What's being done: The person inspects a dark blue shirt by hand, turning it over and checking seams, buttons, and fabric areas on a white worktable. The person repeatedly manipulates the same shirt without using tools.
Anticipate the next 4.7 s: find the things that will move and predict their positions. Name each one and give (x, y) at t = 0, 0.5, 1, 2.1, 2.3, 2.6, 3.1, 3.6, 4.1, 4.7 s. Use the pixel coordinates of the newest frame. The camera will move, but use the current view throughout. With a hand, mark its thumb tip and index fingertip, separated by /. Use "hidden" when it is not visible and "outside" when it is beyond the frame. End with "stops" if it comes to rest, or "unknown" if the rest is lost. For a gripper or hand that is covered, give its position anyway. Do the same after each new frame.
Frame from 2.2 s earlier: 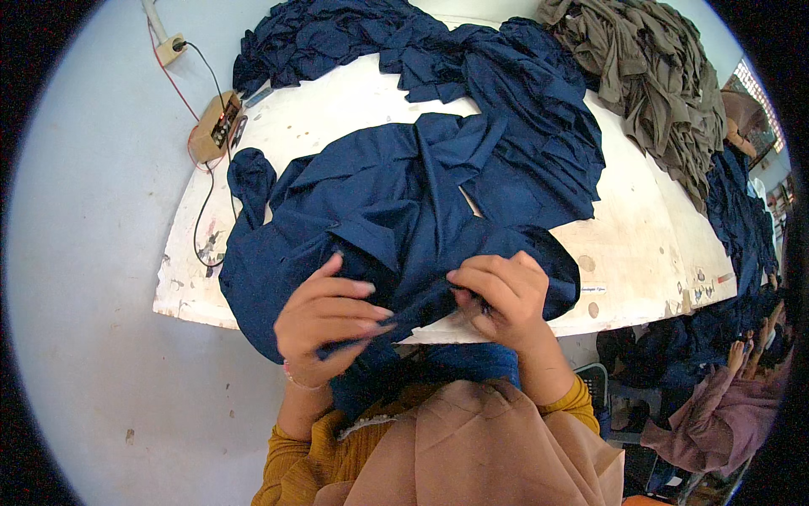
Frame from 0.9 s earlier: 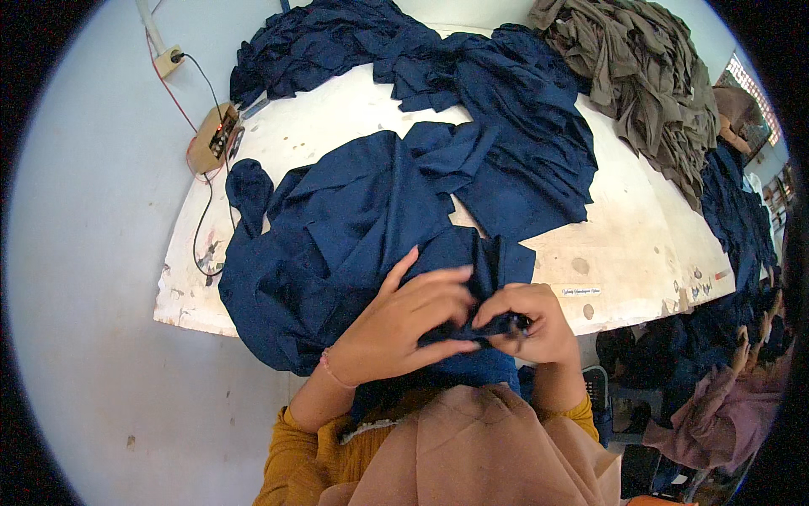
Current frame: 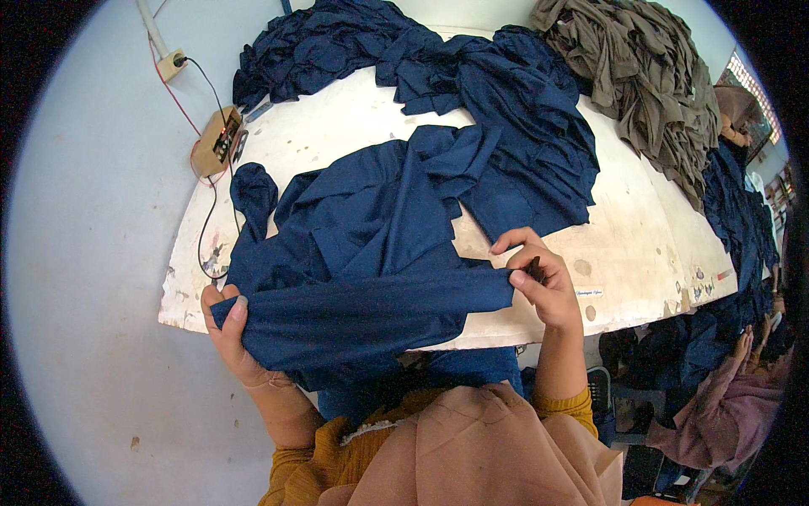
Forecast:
dark blue shirt: (360, 259) (390, 240) (357, 243) (357, 243) (358, 242) (358, 241) (353, 245) (358, 252) (338, 206) (382, 217)
small black thread snips: (535, 269) (522, 271) (519, 269) (458, 302) (458, 304) (457, 303) (444, 307) (474, 304) (489, 119) (531, 177)
left hand: (244, 300)/(224, 304) (369, 295)/(368, 255) (424, 300)/(399, 291) (427, 315)/(394, 302) (428, 316)/(394, 303) (427, 318)/(395, 304) (427, 322)/(396, 306) (311, 295)/(283, 303) (218, 73)/(198, 93) (180, 237)/(173, 258)
right hand: (507, 275)/(508, 275) (493, 274)/(488, 274) (489, 267)/(486, 264) (450, 317)/(444, 295) (450, 319)/(439, 299) (453, 319)/(438, 300) (445, 322)/(428, 304) (450, 325)/(444, 311) (491, 126)/(479, 100) (570, 210)/(574, 210)

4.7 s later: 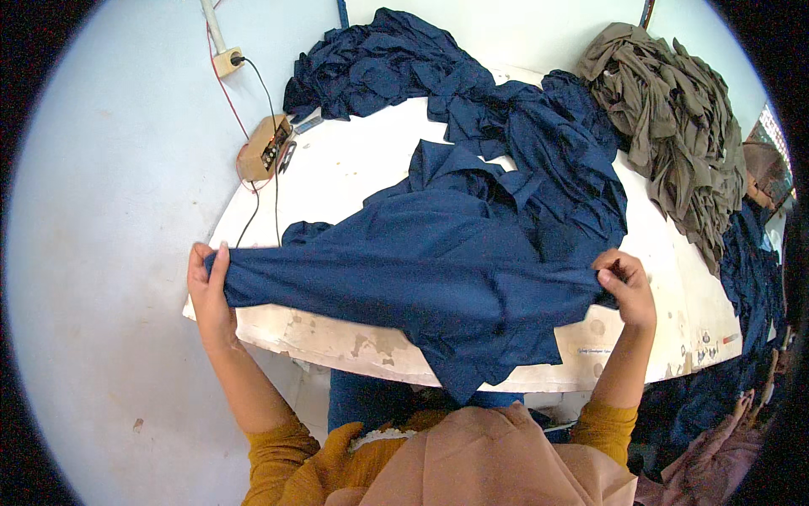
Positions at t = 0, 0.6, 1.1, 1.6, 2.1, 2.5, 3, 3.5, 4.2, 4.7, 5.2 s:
dark blue shirt: (430, 266) (447, 265) (445, 275) (442, 275) (437, 263) (434, 267) (433, 268) (433, 266) (431, 268) (434, 270) (430, 282)
small black thread snips: (566, 244) (586, 295) (595, 311) (582, 321) (507, 334) (526, 321) (493, 328) (513, 343) (491, 337) (495, 319) (570, 294)
left hand: (222, 245)/(212, 263) (447, 309)/(441, 274) (375, 309)/(337, 290) (310, 282)/(279, 288) (471, 354)/(476, 315) (454, 334)/(452, 321) (444, 329)/(447, 322) (447, 349)/(450, 343) (439, 354)/(452, 343) (273, 351)/(277, 330) (195, 274)/(194, 272)
right hand: (595, 276)/(598, 275) (560, 298)/(566, 304) (573, 323)/(574, 306) (549, 337)/(558, 321) (478, 340)/(480, 326) (492, 318)/(500, 303) (478, 338)/(481, 312) (474, 347)/(479, 330) (476, 354)/(485, 327) (489, 321)/(483, 299) (556, 311)/(554, 288)

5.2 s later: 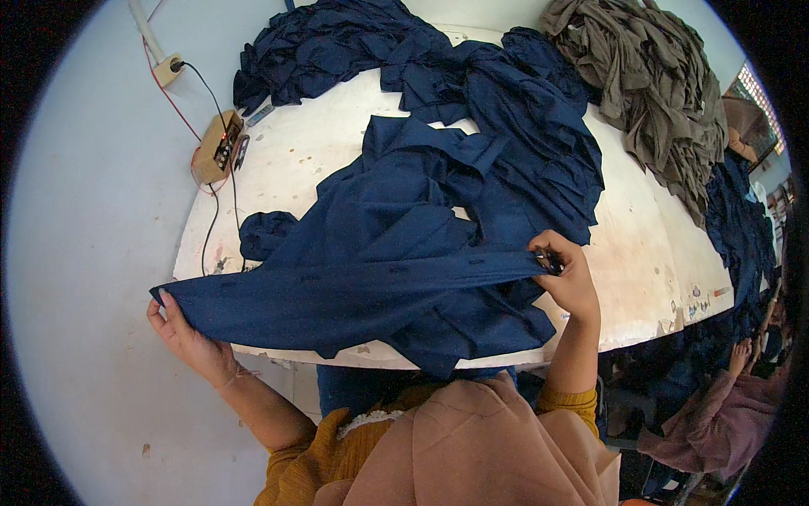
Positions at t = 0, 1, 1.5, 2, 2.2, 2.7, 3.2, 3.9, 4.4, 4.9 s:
dark blue shirt: (392, 266) (402, 224) (410, 243) (406, 246) (401, 256) (397, 230) (402, 240) (400, 253) stops
small black thread snips: (547, 261) (596, 225) (504, 260) (564, 296) (562, 301) (497, 262) (474, 315) (543, 235) (477, 307) (464, 285)
left hand: (163, 294)/(163, 291) (271, 80)/(264, 39) (383, 272)/(397, 248) (263, 270)/(268, 261) (299, 324)/(299, 313) (434, 286)/(431, 259) (412, 295)/(413, 277) (393, 286)/(387, 279) (347, 243)/(356, 253) (337, 241)/(350, 233)
right hand: (534, 279)/(530, 255) (566, 218)/(560, 203) (498, 265)/(501, 245) (549, 297)/(551, 288) (545, 307)/(546, 288) (463, 269)/(465, 273) (460, 297)/(468, 280) (517, 222)/(506, 234) (459, 312)/(465, 297) (435, 293)/(434, 272)

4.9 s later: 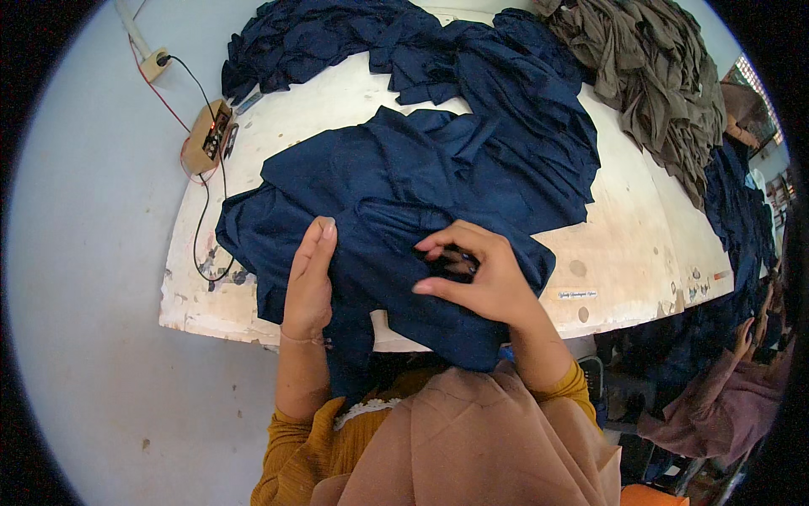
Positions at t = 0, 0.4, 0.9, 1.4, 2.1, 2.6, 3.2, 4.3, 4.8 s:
dark blue shirt: (386, 234) (380, 233) (394, 234) (382, 232) (378, 227) (367, 230) (373, 205) (368, 197) (375, 194)
small black thread snips: (455, 263) (530, 302) (554, 236) (479, 210) (527, 211) (414, 257) (426, 212) (457, 208) (411, 228)
left hand: (324, 223)/(339, 215) (324, 222)/(331, 215) (359, 279)/(336, 205) (272, 218)/(271, 208) (268, 185)/(268, 174) (331, 175)/(323, 184) (367, 227)/(357, 244) (392, 246)/(406, 211) (391, 242)/(406, 204)
right hand: (426, 273)/(424, 251) (487, 329)/(485, 318) (521, 226)/(520, 230) (472, 204)/(472, 168) (525, 209)/(526, 184) (414, 263)/(384, 221) (388, 208)/(388, 211) (430, 212)/(432, 190) (410, 235)/(425, 231)

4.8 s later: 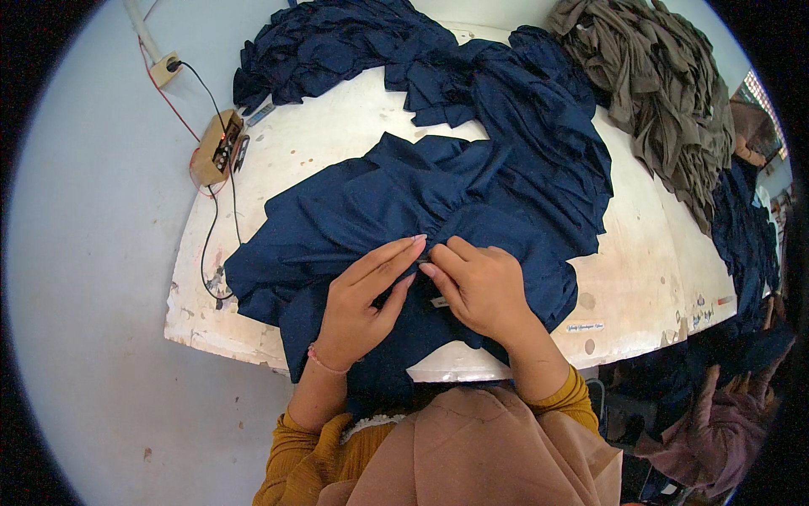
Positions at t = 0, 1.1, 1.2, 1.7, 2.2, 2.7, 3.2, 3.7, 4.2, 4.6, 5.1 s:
dark blue shirt: (392, 228) (391, 241) (393, 239) (389, 244) (392, 252) (395, 250) (395, 258) (393, 266) stops
small black thread snips: (426, 262) (454, 242) (443, 254) (453, 267) (515, 236) (551, 221) (470, 311) (446, 309) (483, 285) (464, 301) (522, 269)
left hand: (406, 277)/(423, 241) (399, 269)/(394, 283) (405, 266)/(399, 267) (381, 294)/(382, 279) (376, 300)/(379, 285) (367, 307)/(363, 284) (410, 341)/(432, 345) (416, 315)/(425, 307) (418, 315)/(429, 308) (420, 320)/(429, 311) (419, 323)/(428, 314)
right hand: (425, 269)/(440, 265) (436, 243)/(434, 223) (424, 257)/(420, 240) (409, 272)/(412, 259) (482, 221)/(481, 220) (524, 209)/(529, 186) (456, 300)/(447, 289) (438, 305)/(424, 284) (446, 287)/(441, 280) (439, 291)/(434, 281) (475, 264)/(478, 244)

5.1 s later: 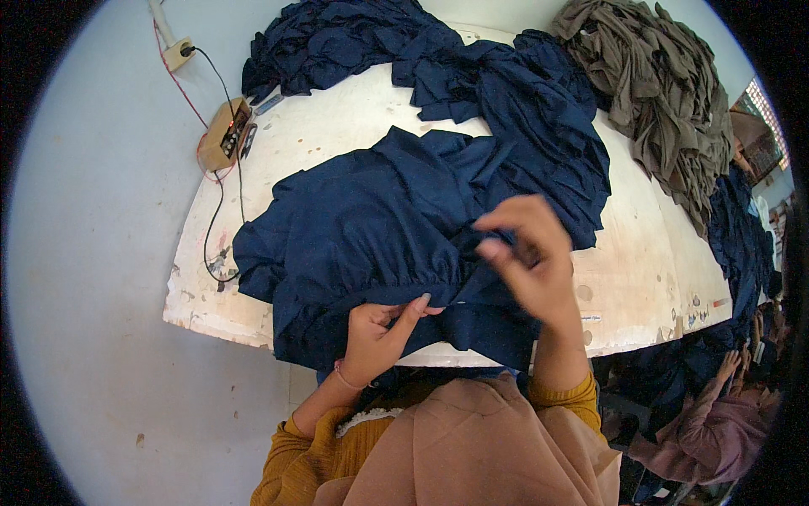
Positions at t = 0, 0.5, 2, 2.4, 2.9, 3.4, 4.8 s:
dark blue shirt: (394, 247) (394, 246) (404, 245) (428, 191) (420, 240) (438, 239) (442, 244)
small black thread snips: (525, 250) (471, 278) (438, 198) (464, 237) (500, 297) (553, 270) (523, 313)
left hand: (422, 306)/(431, 298) (423, 303)/(431, 298) (410, 327)/(428, 283) (270, 236)/(278, 228) (393, 260)/(406, 240) (402, 269)/(406, 251) (440, 302)/(453, 292)
right hand: (480, 246)/(483, 226) (436, 273)/(434, 269) (428, 203)/(430, 179) (611, 84)/(600, 97) (487, 287)/(484, 258) (553, 272)/(540, 250) (485, 319)/(488, 283)

